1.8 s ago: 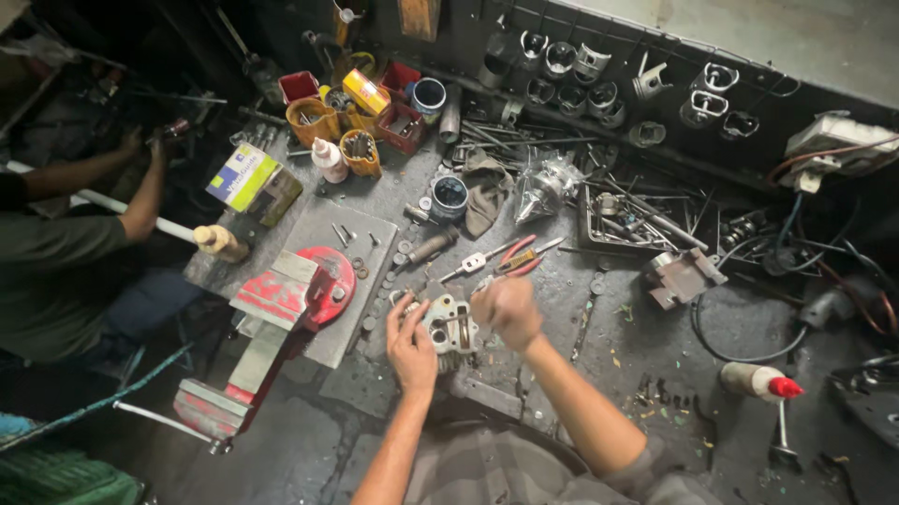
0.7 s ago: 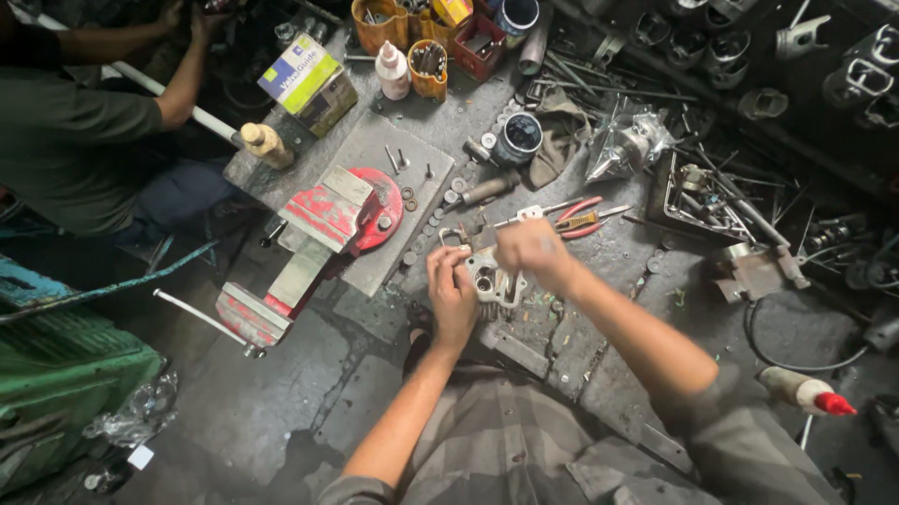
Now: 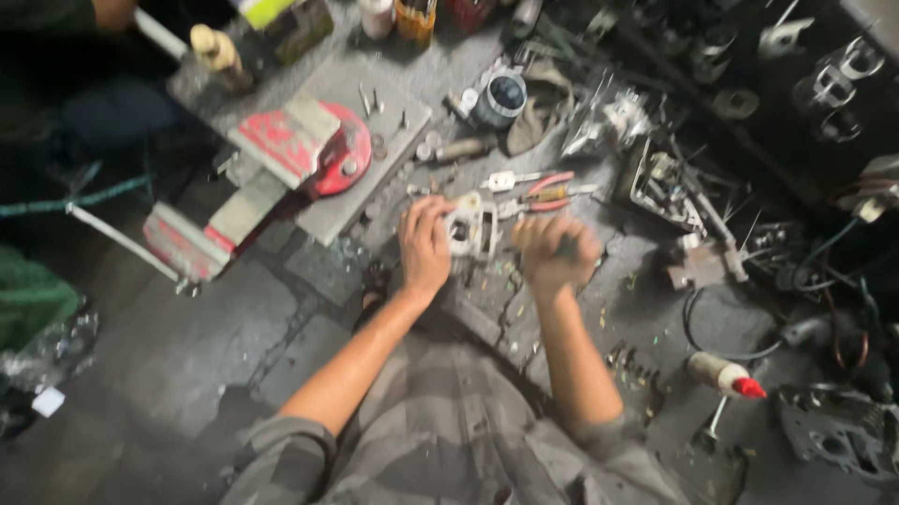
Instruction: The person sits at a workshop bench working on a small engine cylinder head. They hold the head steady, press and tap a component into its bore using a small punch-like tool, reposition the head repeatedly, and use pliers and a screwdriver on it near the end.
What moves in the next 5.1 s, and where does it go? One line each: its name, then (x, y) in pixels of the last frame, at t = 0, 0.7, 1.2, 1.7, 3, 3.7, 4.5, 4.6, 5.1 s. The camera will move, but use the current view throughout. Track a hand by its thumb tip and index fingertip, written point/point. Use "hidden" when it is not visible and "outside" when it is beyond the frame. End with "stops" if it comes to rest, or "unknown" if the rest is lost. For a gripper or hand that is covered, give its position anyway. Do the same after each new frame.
green-handled screwdriver: (559, 244) (537, 243) (519, 243) hidden hidden hidden hidden hidden hidden
left hand: (440, 220)/(450, 207) (466, 294)/(445, 204) (471, 255)/(439, 180) (466, 261)/(436, 191) (469, 278)/(440, 204) (475, 282)/(442, 208) stops
right hand: (596, 232)/(554, 249) (624, 227)/(576, 260) (561, 239)/(533, 243) (567, 245)/(548, 274) (502, 227)/(498, 248) (573, 285)/(544, 291) (537, 294)/(530, 305) (540, 296)/(533, 304) (545, 275)/(529, 282)

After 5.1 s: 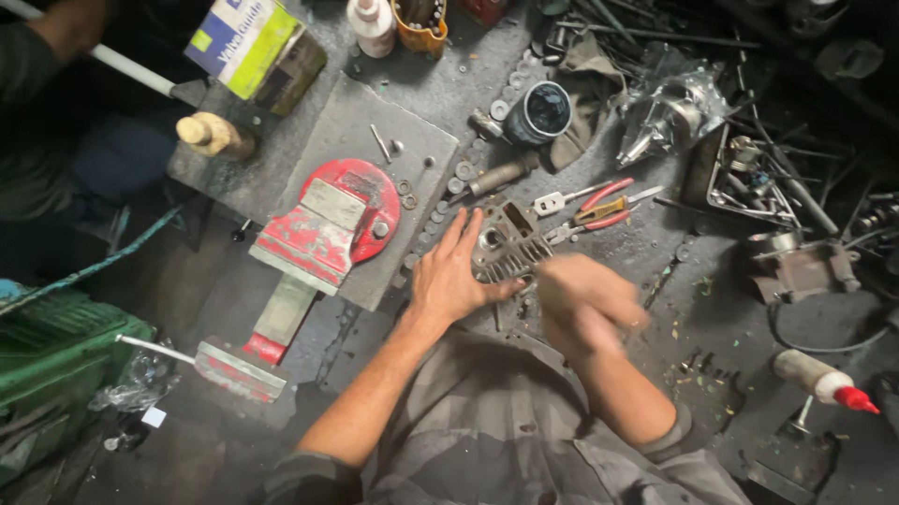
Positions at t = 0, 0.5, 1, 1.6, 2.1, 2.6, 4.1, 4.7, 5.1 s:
small finned metal cylinder head: (507, 243) (513, 244) (510, 246) (506, 280) (559, 309) (586, 308) (558, 305) (570, 304) (572, 306)
green-handled screwdriver: hidden hidden hidden hidden hidden (703, 423) (641, 346) (665, 352) (657, 351)
left hand: (522, 291)/(472, 209) (523, 293)/(477, 205) (516, 300)/(488, 211) (499, 293)/(477, 248) (547, 342)/(557, 291) (585, 335)/(587, 259) (565, 313)/(551, 251) (574, 328)/(561, 264) (576, 332)/(564, 267)
right hand: (612, 340)/(591, 327) (582, 325)/(580, 322) (671, 293)/(654, 309) (525, 276)/(536, 271) (566, 334)/(581, 309) (751, 488)/(733, 467) (710, 404)/(671, 389) (730, 382)/(691, 378) (719, 403)/(674, 389)

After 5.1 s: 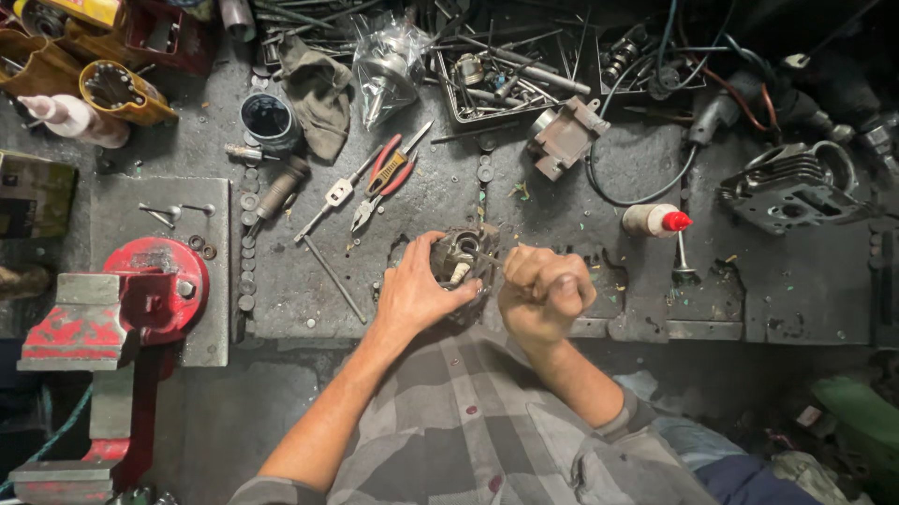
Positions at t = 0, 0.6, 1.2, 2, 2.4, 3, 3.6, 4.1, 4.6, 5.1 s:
small finned metal cylinder head: (464, 267) (461, 261) (468, 265) (461, 262) (459, 266) (418, 287) (434, 294) (425, 299) (426, 286) (426, 286)
green-handled screwdriver: (506, 267) (515, 308) (521, 291) (519, 295) (478, 283) (520, 281) (516, 268) (428, 303) (357, 330) (308, 319)
left hand: (476, 287)/(441, 237) (472, 274)/(441, 222) (481, 268)/(460, 230) (472, 260)/(453, 226) (463, 254)/(442, 220) (431, 284)/(425, 243) (441, 296)/(441, 253) (456, 314)/(455, 265) (370, 334)/(365, 320) (328, 325)/(324, 320)
right hand: (566, 283)/(543, 291) (529, 319)/(503, 313) (535, 307)/(532, 316) (496, 287)/(513, 302) (476, 337)/(509, 333) (561, 299)/(563, 310) (545, 233)/(547, 265) (460, 327)/(464, 323) (414, 197)/(386, 180) (361, 150)/(366, 137)

